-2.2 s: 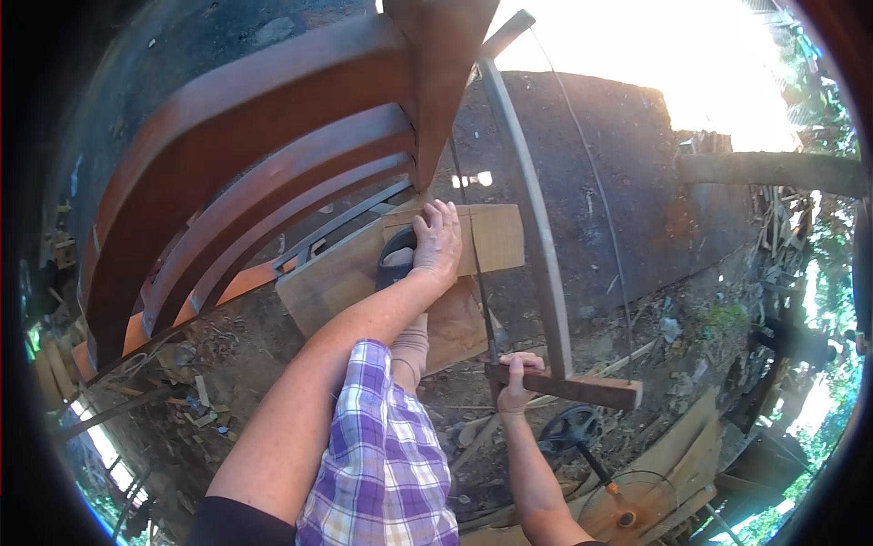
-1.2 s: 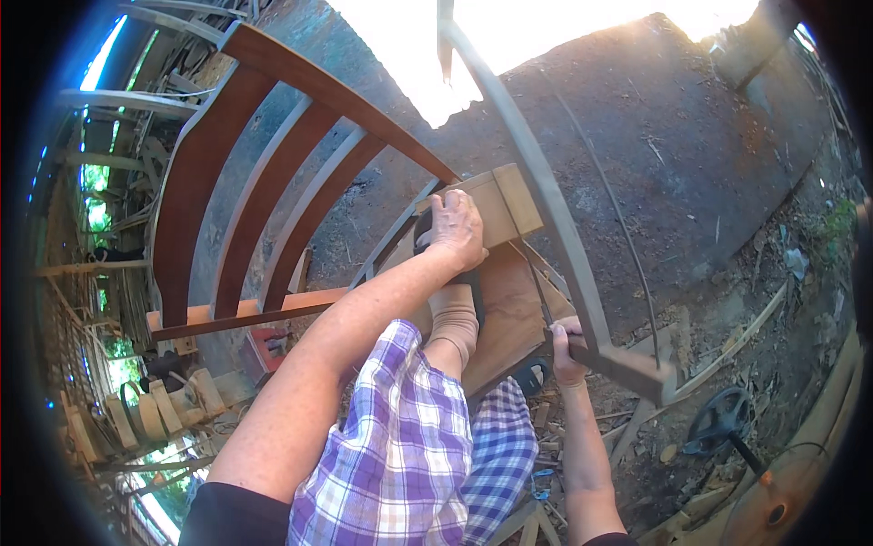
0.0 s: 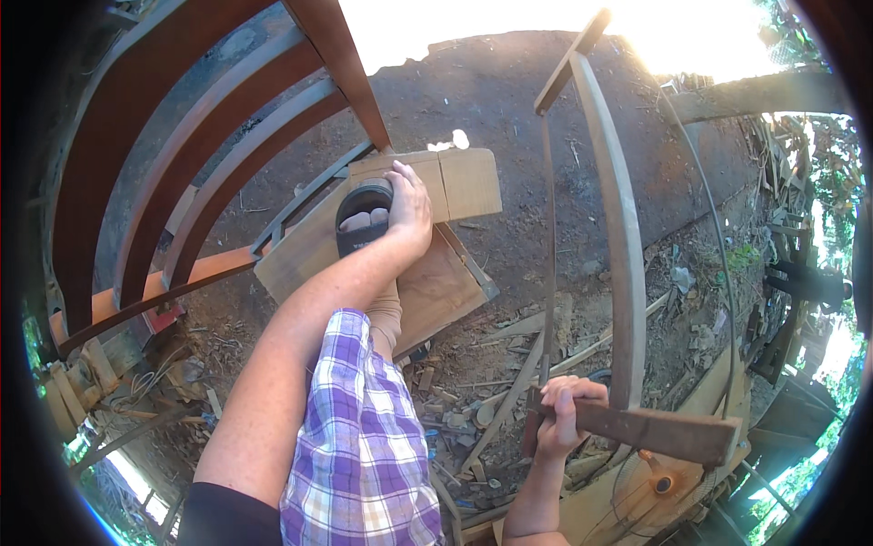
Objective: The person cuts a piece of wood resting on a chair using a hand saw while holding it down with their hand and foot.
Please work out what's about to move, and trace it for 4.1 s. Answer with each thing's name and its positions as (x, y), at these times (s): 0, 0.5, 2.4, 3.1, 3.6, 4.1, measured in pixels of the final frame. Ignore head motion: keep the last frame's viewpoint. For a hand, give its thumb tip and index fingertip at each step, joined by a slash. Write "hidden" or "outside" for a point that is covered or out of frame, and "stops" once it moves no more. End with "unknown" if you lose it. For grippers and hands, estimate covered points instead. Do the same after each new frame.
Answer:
wooden frame saw: (617, 218) (581, 201) (487, 166) (487, 176) (476, 155) (468, 136)
left hand: (410, 202)/(408, 175) (426, 206)/(424, 178) (414, 206)/(409, 160) (413, 191)/(411, 159) (412, 209)/(416, 168) (416, 223)/(412, 169)
right hand: (564, 391)/(573, 393) (539, 367)/(548, 367) (475, 321)/(482, 332) (481, 335)/(489, 349) (452, 281)/(461, 290) (456, 251)/(464, 261)

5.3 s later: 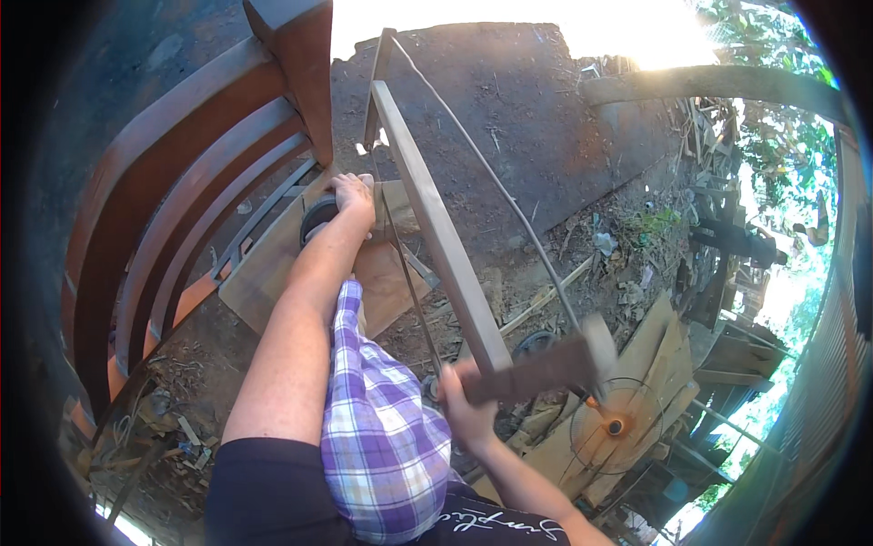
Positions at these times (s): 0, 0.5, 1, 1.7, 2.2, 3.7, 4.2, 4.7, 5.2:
wooden frame saw: (439, 225) (443, 219) (429, 159) (428, 160) (410, 135) (437, 189) (408, 140) (386, 123) (412, 144)
right hand: (441, 362)/(446, 377) (434, 345)/(438, 362) (414, 245)/(420, 260) (422, 243)/(427, 263) (403, 198)/(405, 205) (437, 283)/(443, 299) (402, 211)/(405, 219) (391, 181)/(393, 187) (411, 215)/(415, 224)

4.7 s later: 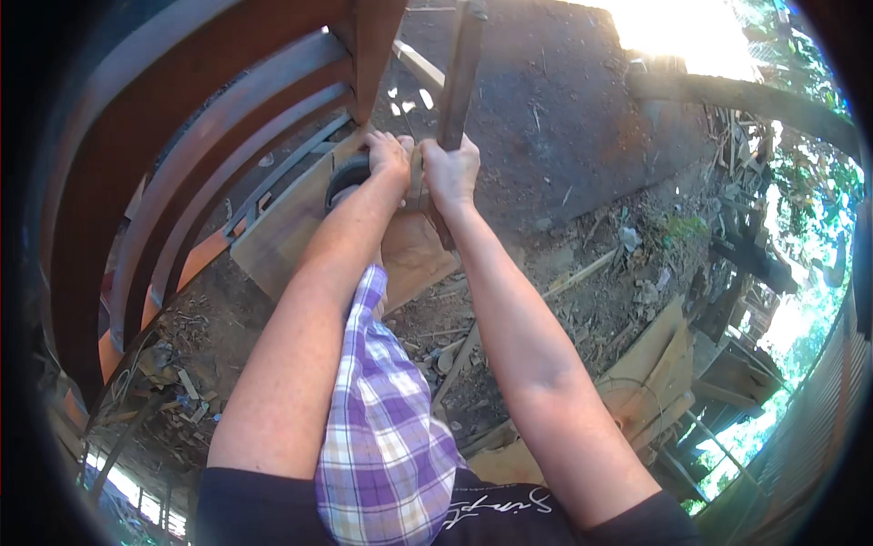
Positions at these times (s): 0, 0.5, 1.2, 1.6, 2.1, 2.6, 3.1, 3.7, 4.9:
wooden frame saw: (436, 85) (465, 111) (458, 99) (493, 169) (482, 163) (444, 84) (496, 132) (461, 104) (452, 85)
right hand: (435, 148)/(436, 155) (456, 189)/(459, 200) (449, 173)/(453, 183) (479, 276)/(483, 289) (466, 262)/(472, 272) (436, 191)/(439, 182) (478, 218)/(475, 220) (448, 178)/(449, 174) (442, 136)/(447, 159)

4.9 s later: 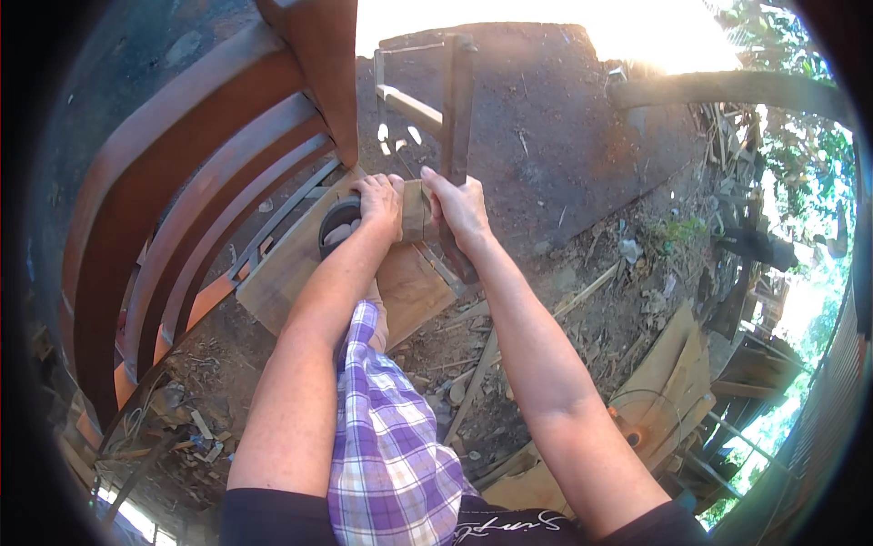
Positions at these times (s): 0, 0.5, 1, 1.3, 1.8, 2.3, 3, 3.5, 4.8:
wooden frame saw: (428, 123) (424, 131) (419, 128) (408, 128) (410, 122) (393, 136) (414, 121) stops
light wooden block: (404, 209) (397, 212) (385, 208) (383, 208) (392, 206) (385, 205) (392, 204) stops
left hand: (393, 228)/(388, 176) (390, 213)/(387, 185) (402, 210)/(383, 198) (399, 203)/(388, 200) (398, 202)/(386, 187) (405, 206)/(390, 191) (411, 203)/(393, 191) (411, 203)/(394, 190) (398, 207)/(390, 194)
right hand: (424, 173)/(432, 194) (419, 194)/(427, 207) (420, 188)/(427, 195) (415, 192)/(422, 201) (417, 189)/(423, 193) (410, 195)/(410, 200) (420, 185)/(425, 189) (420, 187)/(425, 193) (420, 184)/(427, 185)

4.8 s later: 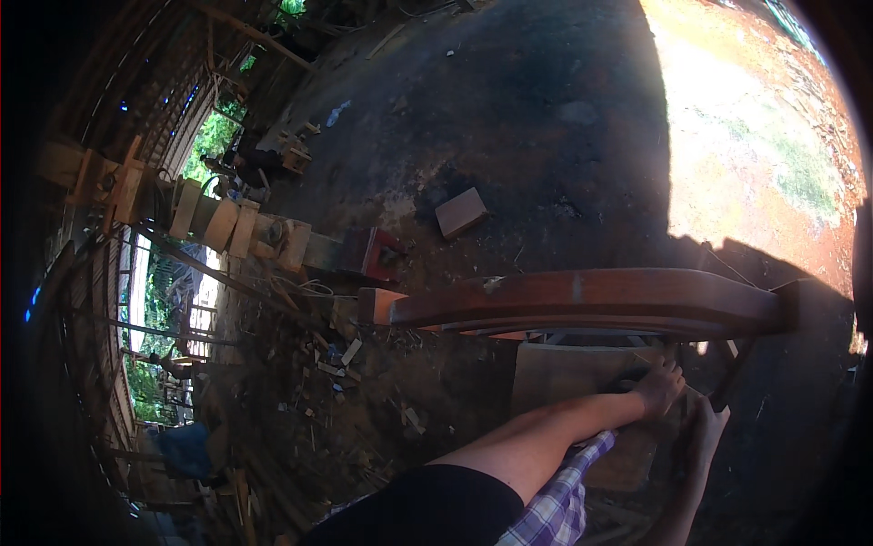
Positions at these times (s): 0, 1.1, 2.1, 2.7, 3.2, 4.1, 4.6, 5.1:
right hand: (702, 397)/(705, 401) (717, 379)/(719, 385) (715, 380)/(717, 386) (700, 410)/(702, 411) (710, 401)/(711, 408) (704, 401)/(707, 405) (705, 417)/(707, 423) (707, 412)/(711, 413)

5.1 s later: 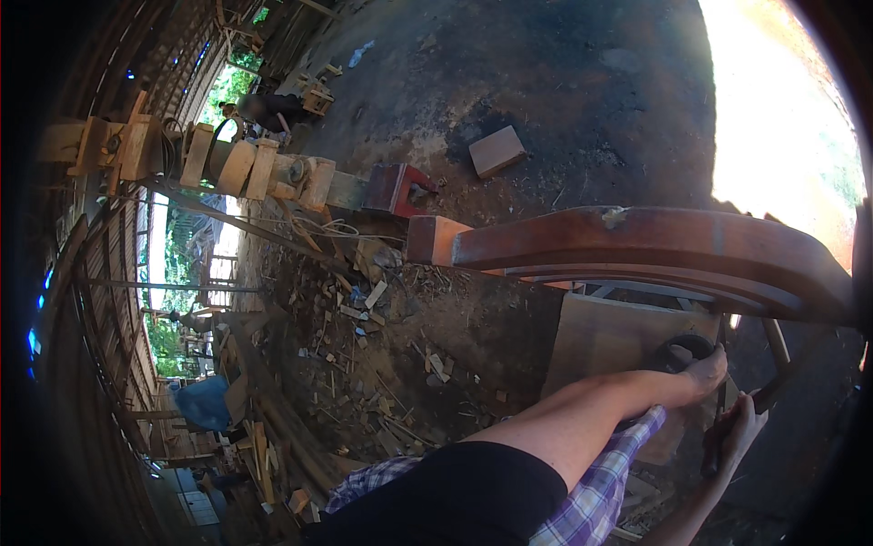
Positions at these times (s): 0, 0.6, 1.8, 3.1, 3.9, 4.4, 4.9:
wooden frame saw: (777, 348) (780, 347) (780, 350) (781, 343) (759, 387) (757, 424) (761, 423)
left hand: (711, 382)/(721, 363) (710, 380)/(720, 363) (703, 370)/(711, 357) (695, 362)/(713, 344) stops
right hand: (746, 393)/(750, 395) (749, 391)/(750, 397) (746, 398)/(745, 403) (735, 389)/(737, 395) (709, 441)/(700, 456) (683, 500)/(674, 512) (681, 498)/(676, 508)

